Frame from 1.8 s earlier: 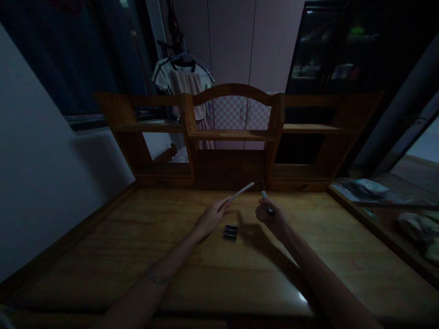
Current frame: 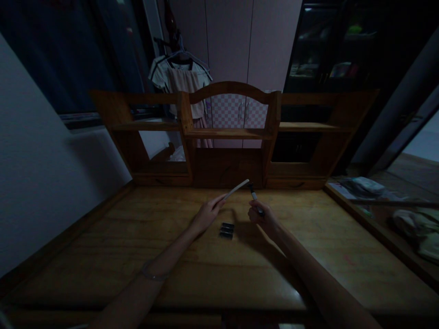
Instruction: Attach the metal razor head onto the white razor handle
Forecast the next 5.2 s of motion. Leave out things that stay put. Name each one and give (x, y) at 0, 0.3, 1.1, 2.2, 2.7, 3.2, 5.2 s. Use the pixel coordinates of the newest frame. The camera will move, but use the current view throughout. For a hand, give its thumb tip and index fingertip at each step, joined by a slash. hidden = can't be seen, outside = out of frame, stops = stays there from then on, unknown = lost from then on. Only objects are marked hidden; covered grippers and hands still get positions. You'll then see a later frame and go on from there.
razor with metal head: (254, 198) (255, 199) hidden hidden (255, 202) (248, 206) hidden

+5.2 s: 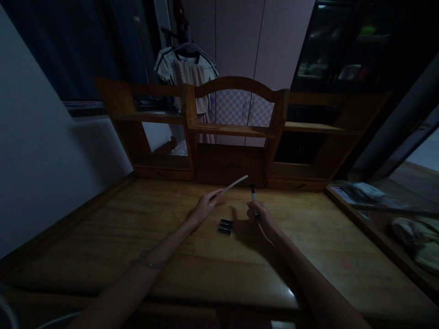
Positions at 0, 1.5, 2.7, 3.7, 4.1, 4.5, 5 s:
white toothbrush: (230, 186) hidden (221, 179) (214, 177) (219, 182) (230, 194) (229, 188)
razor with metal head: hidden (254, 197) (251, 198) (265, 194) (265, 194) (259, 197) (256, 197)

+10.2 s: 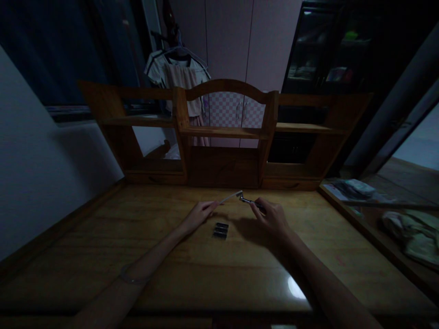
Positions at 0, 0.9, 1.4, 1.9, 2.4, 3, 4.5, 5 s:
right hand: (253, 206)/(255, 209) (252, 206)/(253, 208) (251, 206)/(253, 208) (253, 203)/(254, 204) (251, 206)/(247, 201) (252, 204)/(251, 202) (253, 205)/(253, 208) (253, 204)/(252, 206)

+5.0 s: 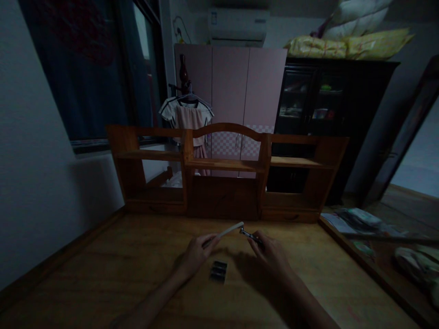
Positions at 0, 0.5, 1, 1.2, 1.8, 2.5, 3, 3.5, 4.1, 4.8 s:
white toothbrush: (223, 233) (222, 236) (223, 235) (223, 236) (223, 236) (224, 234) (226, 236) (224, 235) (223, 229) (222, 207)
razor with metal head: (252, 237) (251, 238) (252, 238) (253, 239) (252, 238) (252, 239) (253, 238) (253, 237) (253, 237) (199, 296)
left hand: (218, 239)/(220, 237) (216, 241)/(220, 238) (217, 241)/(220, 238) (218, 241)/(221, 238) (218, 242)/(221, 239) (218, 240)/(220, 238) (221, 242)/(225, 243) (219, 241)/(223, 241) (216, 236)/(220, 238) (219, 213)/(222, 218)
right hand: (252, 240)/(252, 243) (252, 241)/(252, 243) (253, 240)/(251, 242) (253, 240)/(252, 243) (253, 241)/(252, 242) (253, 243)/(252, 242) (253, 242)/(253, 242) (254, 242)/(252, 242) (254, 242)/(253, 242) (202, 308)/(202, 296)

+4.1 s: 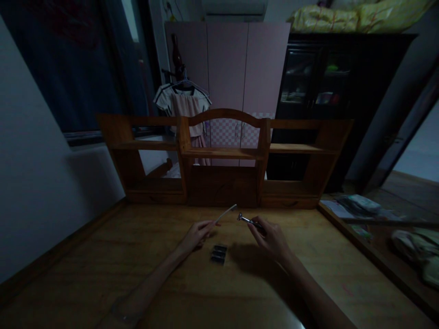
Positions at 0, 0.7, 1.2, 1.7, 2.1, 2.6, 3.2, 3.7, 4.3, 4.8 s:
white toothbrush: (222, 216) (221, 194) (234, 208) (227, 208) (221, 212) (224, 216) stops
razor with metal head: (251, 222) (197, 276) (127, 315) (224, 222) (249, 211) (248, 214) (250, 216) (252, 215) (249, 215) (247, 217)
left hand: (214, 222)/(220, 224) (217, 200)/(221, 205) (231, 212)/(230, 219) (222, 213)/(222, 219) (216, 217)/(219, 223) (218, 220)/(222, 225) (220, 225)/(223, 226) stops
right hand: (252, 227)/(251, 227) (200, 286)/(200, 276) outside/(134, 313) (225, 229)/(221, 218) (249, 215)/(245, 208) (248, 219)/(246, 217) (250, 220)/(247, 224) (252, 218)/(248, 224) (249, 219)/(246, 222) (249, 219)/(245, 220)

